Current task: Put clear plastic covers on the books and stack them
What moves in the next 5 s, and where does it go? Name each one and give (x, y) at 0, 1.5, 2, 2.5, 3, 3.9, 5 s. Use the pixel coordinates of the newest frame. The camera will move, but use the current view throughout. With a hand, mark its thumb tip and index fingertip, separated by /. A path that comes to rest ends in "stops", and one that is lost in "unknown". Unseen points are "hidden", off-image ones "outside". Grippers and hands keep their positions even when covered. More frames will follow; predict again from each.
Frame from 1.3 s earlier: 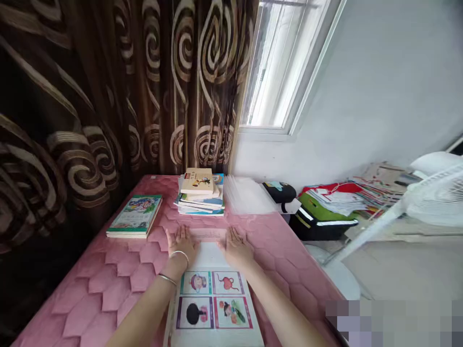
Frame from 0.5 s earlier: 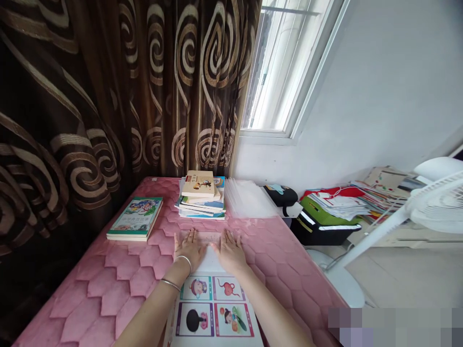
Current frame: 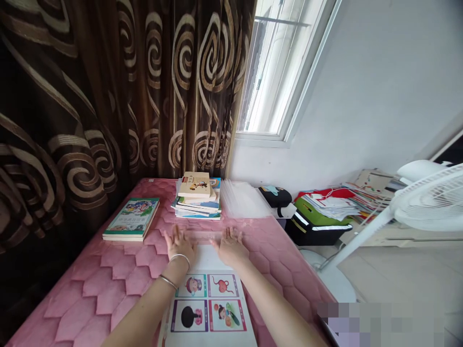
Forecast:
pink children's book with clear cover: (207, 295) (210, 287) (207, 285) (208, 283) (206, 288) (204, 284) (205, 282)
left hand: (195, 242)/(187, 228) (200, 276)/(194, 258) (200, 275)/(193, 258) (197, 277)/(193, 258) (194, 275)/(193, 258) (241, 271)/(235, 255) (244, 273)/(234, 256)
right hand: (211, 239)/(222, 230) (179, 241)/(189, 232) (176, 244)/(186, 233) (175, 244)/(186, 230) (181, 235)/(186, 230) (224, 229)/(231, 231) (225, 234)/(234, 230)

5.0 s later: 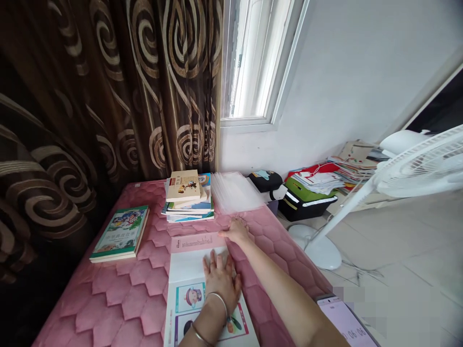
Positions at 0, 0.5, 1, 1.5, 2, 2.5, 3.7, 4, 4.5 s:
pink children's book with clear cover: (205, 289) (207, 297) (209, 298) (206, 296) (206, 297) (204, 269) (193, 276) stops
left hand: (242, 276)/(231, 257) (196, 256)/(190, 239) (191, 252)/(175, 239) (221, 316)/(215, 282) outside/(227, 323) (166, 284)/(175, 281) (168, 267)/(190, 271) (169, 293)/(177, 293) (165, 304)/(167, 310)
right hand: (221, 234)/(229, 228) (196, 243)/(196, 233) (212, 246)/(215, 234) (205, 236)/(208, 233) (203, 240)/(208, 238) (238, 253)/(248, 256) (202, 282)/(199, 262) (190, 305)/(189, 274) (184, 293)/(182, 271)

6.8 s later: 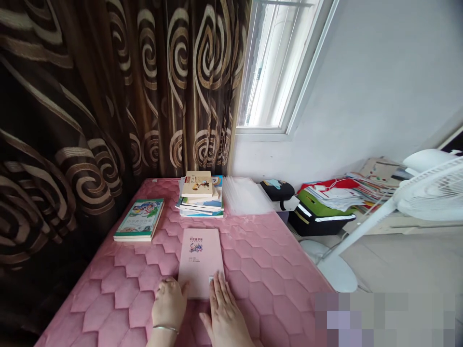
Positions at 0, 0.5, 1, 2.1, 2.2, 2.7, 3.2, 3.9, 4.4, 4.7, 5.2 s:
pink children's book with clear cover: (201, 261) (197, 248) (212, 254) stops
left hand: (184, 281)/(171, 285) (197, 267)/(198, 266) (227, 284)/(234, 274) (210, 241)/(207, 227) (212, 245)/(209, 230) (210, 246)/(208, 231) (217, 243)/(213, 230) (206, 258)/(204, 241) (207, 257)/(205, 240) (199, 268)/(201, 249) (204, 295)/(207, 268)
right hand: (204, 312)/(209, 281) (210, 247)/(201, 243) (225, 237)/(221, 242) (227, 241)/(229, 241) (227, 241)/(229, 241) (210, 239)/(212, 228) (218, 236)/(217, 226) (209, 254)/(210, 238) (220, 269)/(217, 250) stops

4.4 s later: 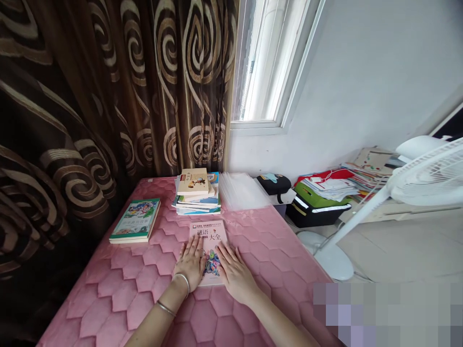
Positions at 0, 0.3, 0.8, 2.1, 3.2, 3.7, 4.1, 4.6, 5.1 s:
left hand: (204, 255)/(202, 238) (197, 267)/(198, 247) (202, 293)/(205, 266) (197, 287)/(205, 267) (192, 288)/(195, 275) (186, 289)/(195, 275) stops
right hand: (218, 267)/(214, 248) (218, 267)/(214, 248) (218, 266)/(214, 248) (204, 287)/(208, 270) (240, 280)/(231, 275) stops

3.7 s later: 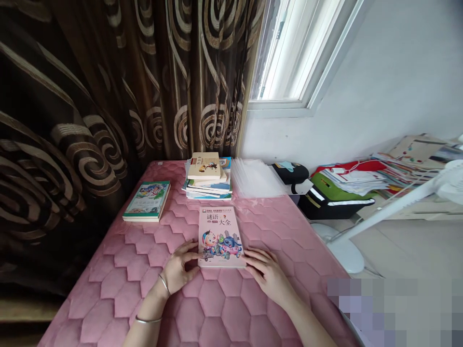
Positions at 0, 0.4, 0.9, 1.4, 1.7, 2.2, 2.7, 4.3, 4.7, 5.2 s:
pink children's book with clear cover: (220, 236) (221, 236) (221, 235) (221, 235) (221, 235) (219, 235) (220, 235) (218, 226) stops
left hand: (195, 267)/(204, 255) (196, 267)/(204, 254) (196, 265)/(205, 252) (196, 265)/(204, 253) (201, 267)/(208, 254) (211, 267)/(216, 261) (197, 267)/(203, 259) (183, 217)/(185, 215) (188, 236)/(189, 231) (189, 237)/(193, 236)
right hand: (248, 264)/(239, 258) (246, 266)/(240, 258) (247, 263)/(240, 257) (247, 265)/(240, 258) (241, 268)/(239, 259) (229, 265)/(226, 262) (249, 265)/(240, 261) (245, 225)/(245, 233) stops

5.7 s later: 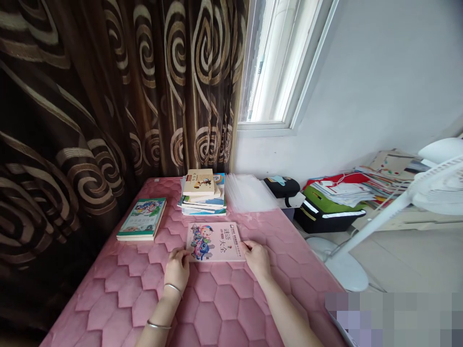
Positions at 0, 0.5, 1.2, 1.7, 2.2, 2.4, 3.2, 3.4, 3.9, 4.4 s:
pink children's book with clear cover: (215, 241) (213, 241) (214, 241) (213, 240) (212, 239) (213, 239) (213, 240) (213, 240) (213, 250) (212, 243)
left hand: (185, 255)/(191, 253) (210, 262)/(211, 256) (187, 260)/(191, 253) (184, 260)/(190, 257) (211, 258)/(211, 254) (197, 260)/(197, 252) (184, 260)/(187, 254) (182, 261)/(185, 254) (196, 257)/(200, 257) (191, 245)/(199, 243)
right hand: (243, 242)/(239, 244) (218, 261)/(222, 256) (245, 258)/(238, 252) (245, 255)/(240, 254) (220, 257)/(228, 243) (232, 256)/(234, 249) (230, 232)/(225, 227) (222, 225)/(219, 223) (233, 242)/(232, 245) (231, 247)/(230, 251)

